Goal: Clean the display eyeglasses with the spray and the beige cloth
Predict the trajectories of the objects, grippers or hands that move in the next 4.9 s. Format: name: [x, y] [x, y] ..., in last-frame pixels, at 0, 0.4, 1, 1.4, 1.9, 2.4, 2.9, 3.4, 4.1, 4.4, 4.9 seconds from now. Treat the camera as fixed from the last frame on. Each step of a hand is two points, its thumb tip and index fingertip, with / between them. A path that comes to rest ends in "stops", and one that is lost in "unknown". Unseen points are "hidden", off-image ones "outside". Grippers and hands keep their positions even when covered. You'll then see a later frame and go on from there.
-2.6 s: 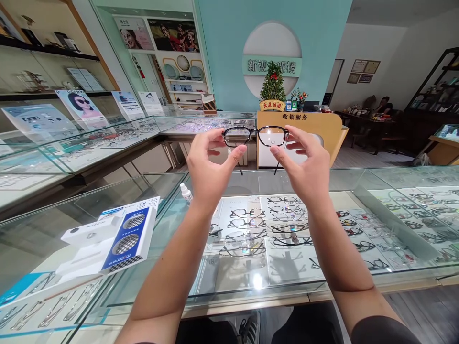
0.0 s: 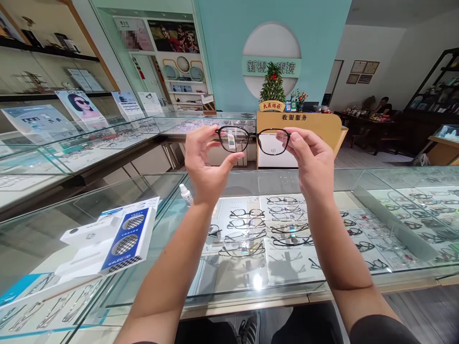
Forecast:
black squarish-framed eyeglasses: [254, 140] [252, 139] [261, 153] [263, 160] [261, 162] [256, 149] [259, 163] [253, 201] [250, 206] stops
black round-framed eyeglasses: [213, 231] [213, 231] [213, 231] [213, 231] [213, 231] [213, 231] [213, 231] [213, 231] [213, 231] [213, 231] [197, 252]
left hand: [250, 153]/[218, 126] [249, 156]/[218, 123] [254, 163]/[240, 133] [257, 170]/[249, 136] [257, 170]/[250, 133] [265, 160]/[264, 161] [253, 169]/[254, 172] [246, 201]/[249, 202] [221, 203]/[225, 203] [198, 234]/[206, 228] [201, 232]/[200, 229]
right hand: [291, 134]/[278, 128] [289, 134]/[279, 131] [273, 152]/[270, 150] [266, 161]/[265, 164] [263, 163]/[262, 162] [259, 154]/[261, 156] [257, 164]/[259, 168] [258, 157]/[273, 171] [258, 181]/[264, 179] [267, 190]/[268, 192] [271, 215]/[273, 205]

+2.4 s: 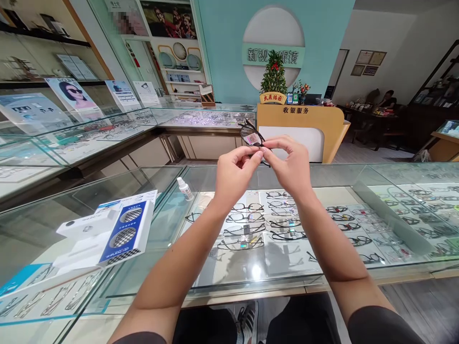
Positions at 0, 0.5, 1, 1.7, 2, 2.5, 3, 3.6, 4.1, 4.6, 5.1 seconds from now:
black squarish-framed eyeglasses: [256, 141] [259, 157] [252, 196] [248, 201] stops
black round-framed eyeglasses: [196, 218] [196, 218] [196, 218] [196, 218] [196, 218] [197, 242] [241, 202] [244, 203] [246, 204] stops
left hand: [265, 154]/[264, 155] [253, 164]/[253, 166] [245, 195]/[248, 196] [220, 198]/[223, 197] [197, 228]/[204, 222] [199, 226]/[199, 224] [245, 190]/[239, 188] [248, 196]/[246, 195] [251, 197]/[250, 196] stops
right hand: [259, 147]/[261, 149] [257, 158]/[259, 162] [257, 150]/[273, 166] [258, 176]/[264, 174] [267, 185]/[268, 187] [270, 210]/[273, 200] [259, 198]/[267, 189] [254, 202]/[265, 197] [250, 206]/[261, 199] [251, 205]/[262, 199] [256, 204]/[262, 200]

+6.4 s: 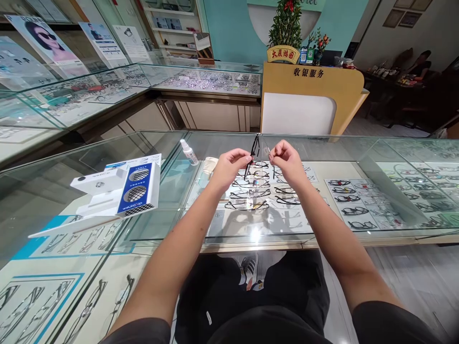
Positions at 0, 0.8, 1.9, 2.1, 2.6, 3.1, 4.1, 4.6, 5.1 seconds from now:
black round-framed eyeglasses: [256, 156] [252, 156] [248, 151] [258, 152] [265, 148] [268, 145] [257, 155] [253, 159] [267, 147]
small spray bottle with white cap: [189, 152] [189, 152] [189, 152] [189, 152] [189, 152] [188, 151] [231, 159] [235, 159] [243, 162]
left hand: [254, 158]/[251, 160] [251, 157]/[248, 160] [249, 153]/[245, 155] [257, 161]/[254, 161] [200, 146]/[183, 138] [199, 154]/[192, 151] [229, 143]/[238, 158] [241, 150]/[242, 162] [250, 155]/[247, 165]
right hand: [271, 161]/[280, 155] [261, 163]/[256, 158] [251, 170]/[252, 158] [250, 171]/[249, 164] [259, 162]/[256, 153] [266, 156]/[259, 150] [260, 160]/[248, 161] [257, 163]/[243, 166] [270, 151]/[258, 151]

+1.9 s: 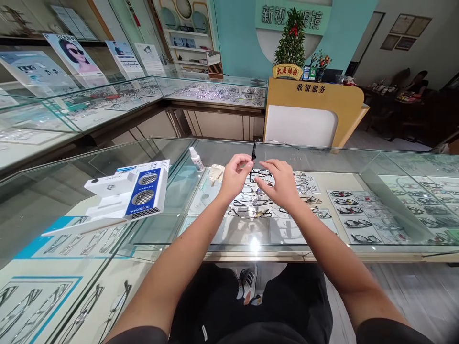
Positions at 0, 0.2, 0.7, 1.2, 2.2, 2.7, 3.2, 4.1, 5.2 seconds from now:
black round-framed eyeglasses: [254, 161] [263, 162] [270, 158] [273, 155] [262, 164] [258, 168] [272, 157] stops
small spray bottle with white cap: [196, 160] [196, 160] [196, 160] [195, 158] [238, 167] [242, 167] [250, 170] [184, 157] [185, 161]
left hand: [255, 162]/[251, 163] [262, 170]/[259, 170] [208, 154]/[193, 146] [206, 161]/[200, 158] [237, 153]/[244, 166] [247, 159]/[248, 170] [256, 164]/[252, 174] [193, 163]/[187, 156] [220, 170]/[219, 164]
right hand: [256, 178]/[257, 167] [255, 180]/[254, 172] [264, 171]/[261, 162] [271, 165]/[264, 159] [266, 169]/[254, 170] [262, 173]/[249, 174] [275, 161]/[263, 161] stops

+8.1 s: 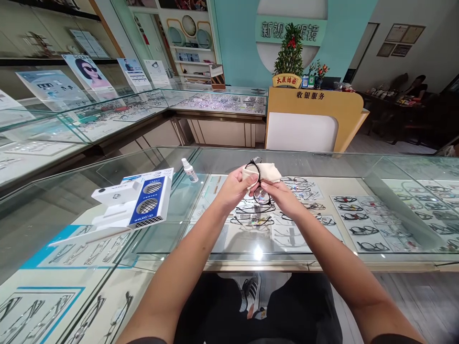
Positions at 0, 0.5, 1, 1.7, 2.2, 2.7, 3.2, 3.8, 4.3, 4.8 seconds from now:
black round-framed eyeglasses: [257, 184] [258, 184] [256, 187] [257, 185] [272, 168] [265, 171] stops
beige cleaning cloth: [263, 173] [263, 170] [259, 176] [261, 174] [258, 180] [258, 182] [262, 185] [266, 187] [262, 185] [262, 185]
left hand: [261, 175]/[253, 180] [258, 174]/[257, 174] [250, 165]/[250, 176] [250, 164]/[254, 174] [258, 170]/[268, 172] [265, 176]/[266, 180] [270, 186]/[269, 179] [270, 184]/[271, 174] [265, 176]/[268, 182] [272, 185]/[269, 175]
right hand: [259, 183]/[252, 194] [260, 181]/[253, 195] [254, 186]/[248, 198] [256, 184]/[250, 195] [276, 169]/[262, 173] [267, 175]/[255, 184] [267, 174]/[256, 176] [269, 171]/[258, 171] [268, 173]/[257, 175] [268, 172]/[256, 175]

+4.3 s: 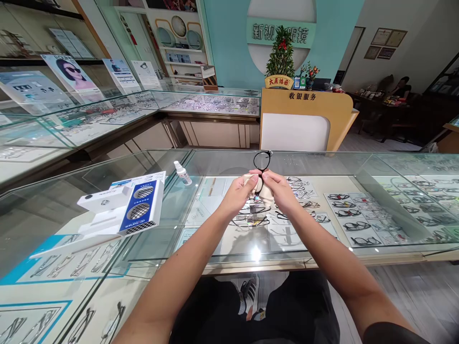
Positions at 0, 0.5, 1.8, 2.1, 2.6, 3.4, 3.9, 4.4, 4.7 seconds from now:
black round-framed eyeglasses: [261, 172] [260, 171] [279, 161] [278, 163] [264, 175] [262, 151] [261, 94] [264, 102] [263, 104]
beige cleaning cloth: [255, 184] [255, 185] [218, 169] [215, 174] [218, 187] [218, 187] [218, 187] hidden hidden
left hand: [259, 176]/[262, 182] [266, 184]/[263, 175] [213, 162]/[218, 161] [213, 175]/[215, 171] [254, 180]/[239, 154] [257, 154]/[237, 138] [253, 108]/[226, 87] [253, 115]/[229, 90] [255, 115]/[229, 89]
right hand: [261, 173]/[251, 176] [262, 172]/[250, 175] [281, 161]/[271, 162] [280, 163]/[271, 168] [273, 175]/[269, 189] [285, 153]/[286, 137] [277, 113]/[294, 91] [281, 118]/[290, 93] [280, 119]/[290, 96]

